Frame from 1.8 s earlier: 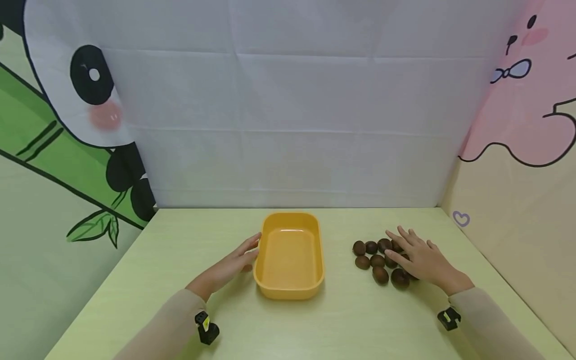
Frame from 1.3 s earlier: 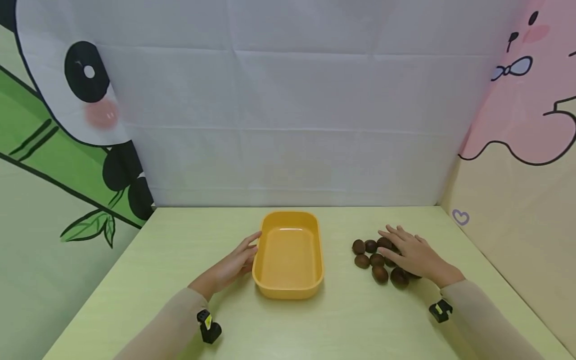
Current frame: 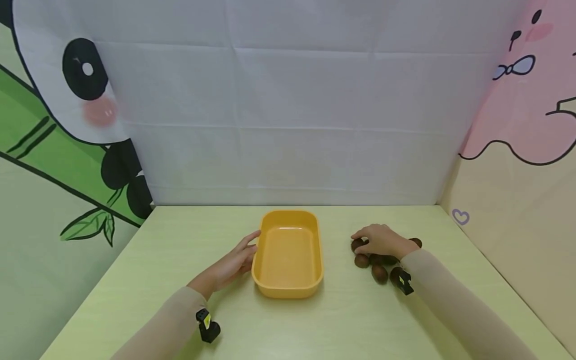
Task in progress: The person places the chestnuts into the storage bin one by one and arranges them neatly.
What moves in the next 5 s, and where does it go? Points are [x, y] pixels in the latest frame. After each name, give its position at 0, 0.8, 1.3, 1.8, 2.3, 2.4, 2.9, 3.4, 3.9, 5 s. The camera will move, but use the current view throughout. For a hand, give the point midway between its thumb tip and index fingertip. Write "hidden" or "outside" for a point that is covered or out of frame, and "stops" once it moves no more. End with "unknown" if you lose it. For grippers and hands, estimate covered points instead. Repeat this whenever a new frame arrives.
brown chestnut: [357, 245] [349, 234] [320, 219] [293, 213] [277, 224] [276, 225] [274, 230] stops
right hand: [344, 244] [336, 234] [307, 219] [281, 213] [265, 225] [264, 226] [265, 229] [267, 227] [270, 217] [326, 237]

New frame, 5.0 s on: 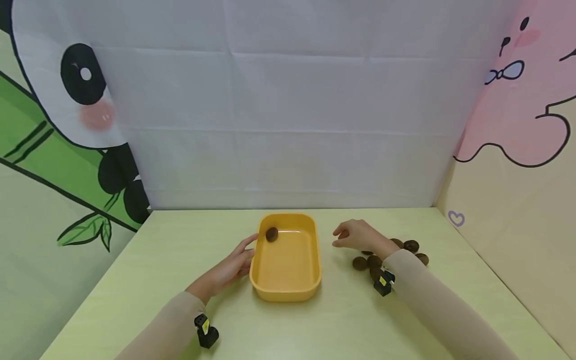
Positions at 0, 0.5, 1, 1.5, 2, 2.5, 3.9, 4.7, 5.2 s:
brown chestnut: [359, 263] [359, 263] [358, 263] [356, 257] [343, 236] [307, 223] [268, 249] stops
right hand: [325, 239] [344, 259] [346, 262] [344, 256] [332, 237] [297, 225] [259, 247] [266, 236] [289, 233]

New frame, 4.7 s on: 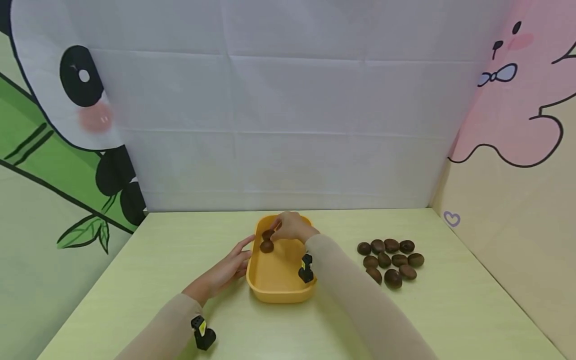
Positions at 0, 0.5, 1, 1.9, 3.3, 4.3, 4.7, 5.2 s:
brown chestnut: [374, 276] [374, 276] [374, 276] [375, 278] [308, 240] [268, 253] stops
right hand: [264, 234] [286, 232] [326, 248] [364, 277] [298, 241] [256, 252] stops

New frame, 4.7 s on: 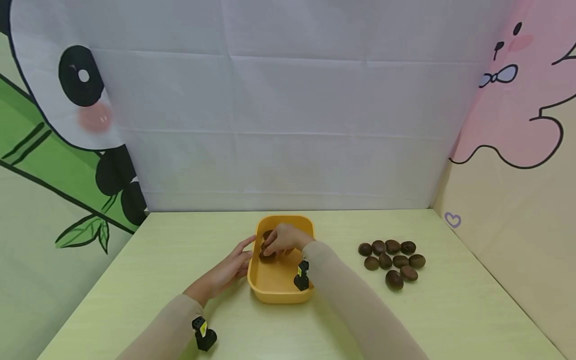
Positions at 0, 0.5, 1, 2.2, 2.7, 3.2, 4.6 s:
large dark chestnut: [394, 280] [394, 280] [394, 280] [394, 280] [393, 279] [386, 274] [269, 269]
right hand: [256, 250] [257, 248] [268, 242] [371, 268] [379, 280] [371, 278] [259, 273]

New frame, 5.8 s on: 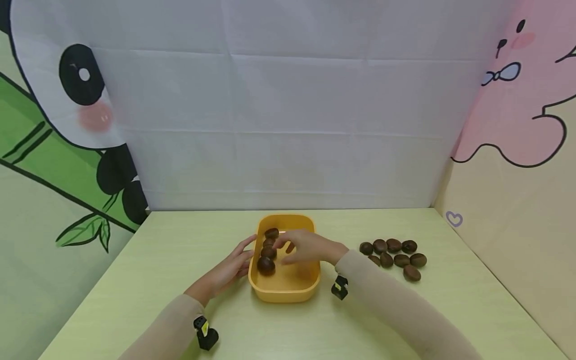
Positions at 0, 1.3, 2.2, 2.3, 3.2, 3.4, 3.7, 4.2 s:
brown chestnut: [411, 273] [414, 272] [397, 263] [387, 260] [298, 258] [285, 267] [275, 281] [268, 283]
right hand: [271, 256] [391, 272] [380, 265] [371, 263] [286, 262] [273, 270] [264, 282] [257, 284]

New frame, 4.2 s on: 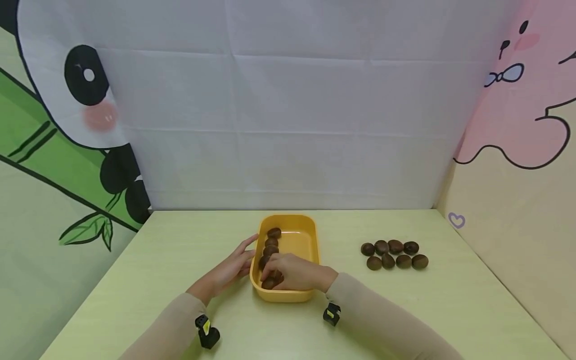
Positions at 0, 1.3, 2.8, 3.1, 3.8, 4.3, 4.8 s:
small dark chestnut: [367, 249] [367, 249] [362, 242] [349, 231] [299, 217] [285, 226] [286, 231]
right hand: [258, 284] [297, 248] [349, 242] [337, 232] [288, 217] [274, 228] [278, 236]

